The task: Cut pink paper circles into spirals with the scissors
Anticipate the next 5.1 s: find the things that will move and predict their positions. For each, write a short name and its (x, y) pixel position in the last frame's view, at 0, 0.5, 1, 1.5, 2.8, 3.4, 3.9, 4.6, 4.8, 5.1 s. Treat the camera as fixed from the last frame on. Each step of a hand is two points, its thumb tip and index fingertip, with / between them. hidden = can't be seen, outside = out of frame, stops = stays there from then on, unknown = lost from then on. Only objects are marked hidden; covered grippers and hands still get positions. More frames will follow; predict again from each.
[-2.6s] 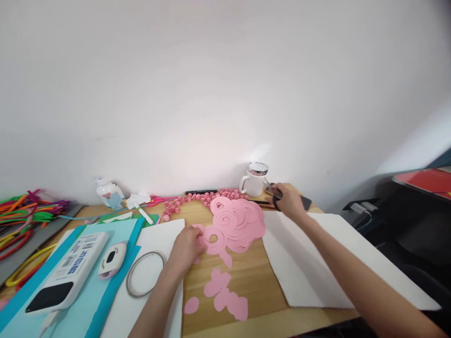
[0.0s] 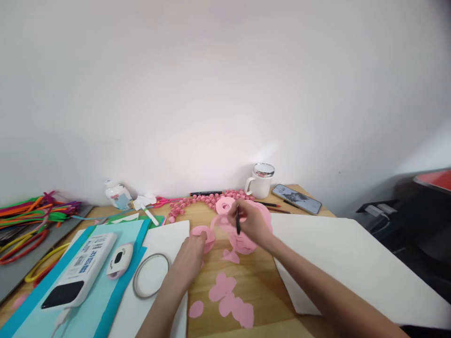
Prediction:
black-handled scissors: (238, 222) (244, 222) (238, 222) (225, 240) (228, 240) (229, 238) (227, 237) stops
pink paper circle: (203, 238) (205, 238) (213, 220) (205, 217) (208, 221) stops
pink paper spiral: (224, 224) (231, 217) stops
left hand: (195, 255)/(204, 248) (200, 243)/(205, 244) (216, 230)/(214, 236) (214, 226)/(216, 236) (218, 231)/(217, 244) (220, 230)/(220, 245) (219, 230)/(218, 243) (218, 231)/(216, 238) (218, 231)/(216, 241) (217, 230)/(215, 246)
right hand: (235, 210)/(238, 207) (241, 222)/(240, 217) (222, 226)/(230, 220) (214, 257)/(219, 244) (214, 253)/(221, 245) (219, 248)/(221, 245) (218, 248)/(221, 244) (215, 252)/(221, 246) (217, 253)/(219, 245) (217, 250)/(216, 245)

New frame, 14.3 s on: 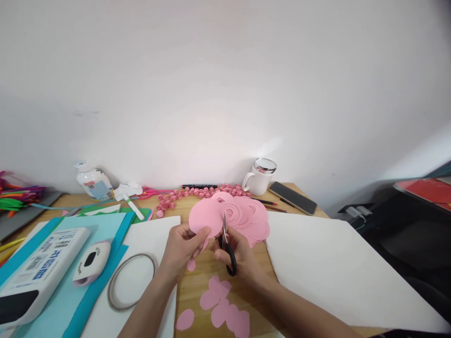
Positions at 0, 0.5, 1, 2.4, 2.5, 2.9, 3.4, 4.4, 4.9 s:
right hand: (211, 255)/(219, 245) (216, 257)/(218, 247) (209, 255)/(220, 242) (209, 257)/(217, 229) (209, 254)/(217, 231) (212, 251)/(216, 234) (207, 259)/(215, 231) (208, 258)/(213, 234) (209, 258)/(215, 230)

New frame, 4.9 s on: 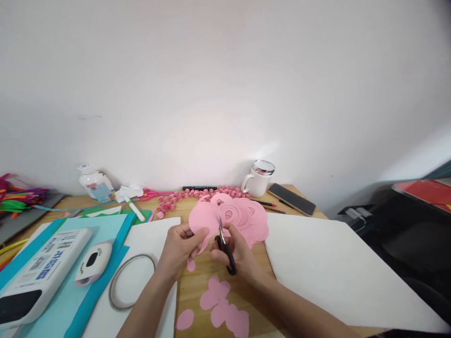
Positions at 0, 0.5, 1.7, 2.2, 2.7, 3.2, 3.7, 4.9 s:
left hand: (210, 229)/(199, 245) (208, 224)/(201, 238) (210, 228)/(200, 241) (210, 229)/(200, 244) (210, 228)/(200, 243) (208, 225)/(199, 240) (209, 227)/(197, 242) (205, 220)/(199, 234)

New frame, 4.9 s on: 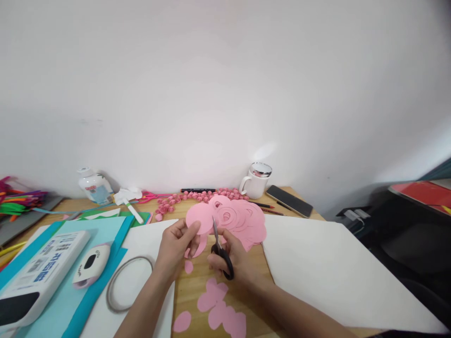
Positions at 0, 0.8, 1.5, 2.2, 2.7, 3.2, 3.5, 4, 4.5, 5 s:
left hand: (202, 222)/(197, 236) (210, 231)/(195, 244) (210, 231)/(201, 245) (211, 232)/(203, 244) (207, 229)/(197, 241) (211, 231)/(199, 244) (211, 232)/(199, 246) (209, 231)/(198, 244) (202, 224)/(198, 234) (212, 234)/(204, 247)
right hand: (207, 259)/(210, 239) (205, 257)/(209, 247) (205, 263)/(209, 251) (206, 260)/(212, 251) (212, 260)/(212, 251) (205, 264)/(209, 255) (204, 262)/(210, 245) (206, 259)/(212, 251) stops

